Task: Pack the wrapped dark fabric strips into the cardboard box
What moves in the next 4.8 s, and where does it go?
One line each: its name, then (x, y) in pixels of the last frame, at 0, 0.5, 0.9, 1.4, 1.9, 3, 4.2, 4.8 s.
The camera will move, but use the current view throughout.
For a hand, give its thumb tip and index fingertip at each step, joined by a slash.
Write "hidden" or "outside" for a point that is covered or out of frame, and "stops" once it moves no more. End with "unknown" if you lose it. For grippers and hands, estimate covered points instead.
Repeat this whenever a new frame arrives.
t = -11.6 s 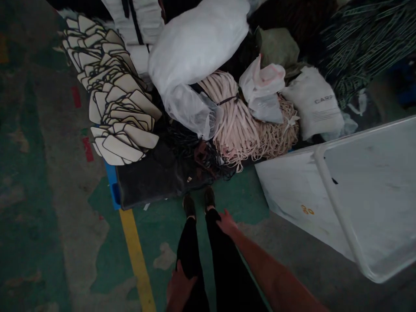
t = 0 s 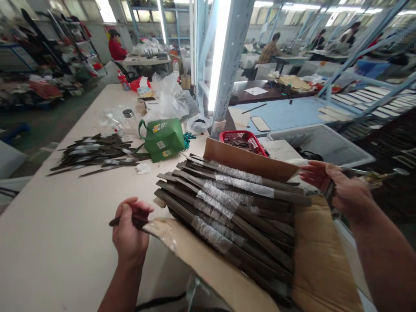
long dark brown fabric tie strap: (140, 224) (160, 189) (171, 190) (177, 189) (180, 188) (181, 189) (181, 192) (183, 194)
left hand: (130, 202)/(137, 199) (150, 142)/(158, 140) (189, 130)/(196, 133) (219, 148)/(218, 148) (229, 147)/(228, 150) (222, 136)/(226, 149) (219, 151)/(222, 149) (209, 152)/(209, 154)
right hand: (324, 165)/(310, 164) (276, 142)/(268, 144) unknown

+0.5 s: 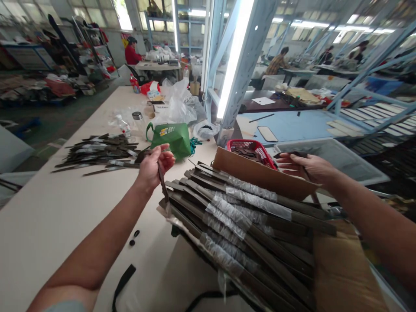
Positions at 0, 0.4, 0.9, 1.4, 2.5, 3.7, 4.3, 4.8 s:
long dark brown fabric tie strap: (166, 198) (177, 199) (183, 199) (187, 198) (187, 199) (186, 202) stops
left hand: (159, 148)/(167, 146) (199, 137)/(206, 141) (229, 158)/(228, 158) (241, 159)/(240, 161) (234, 146)/(236, 160) (229, 161)/(232, 159) (217, 161)/(218, 164) (231, 152)/(223, 163)

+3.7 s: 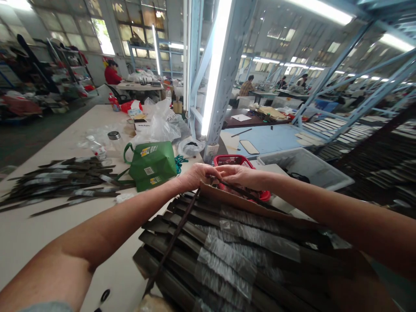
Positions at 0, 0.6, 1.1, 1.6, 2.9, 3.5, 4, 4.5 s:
long dark brown fabric tie strap: (172, 243) (174, 243) (169, 247) (176, 240) (168, 246) (175, 229) (180, 218) (164, 248)
left hand: (218, 183)/(221, 180) (205, 183)/(206, 186) (220, 175)/(212, 187) unknown
right hand: (219, 179)/(211, 172) (221, 196)/(224, 197) (224, 198)/(228, 202) (223, 182)/(222, 182) (222, 180)/(220, 181) unknown

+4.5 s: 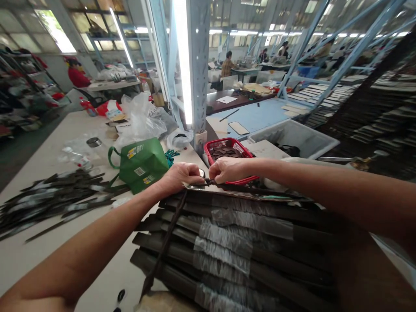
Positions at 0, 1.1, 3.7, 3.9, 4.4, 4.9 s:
long dark brown fabric tie strap: (164, 244) outside stops
left hand: (204, 181)/(196, 182) (220, 165)/(210, 162) unknown
right hand: (220, 182)/(215, 186) outside/(391, 271) outside outside outside outside

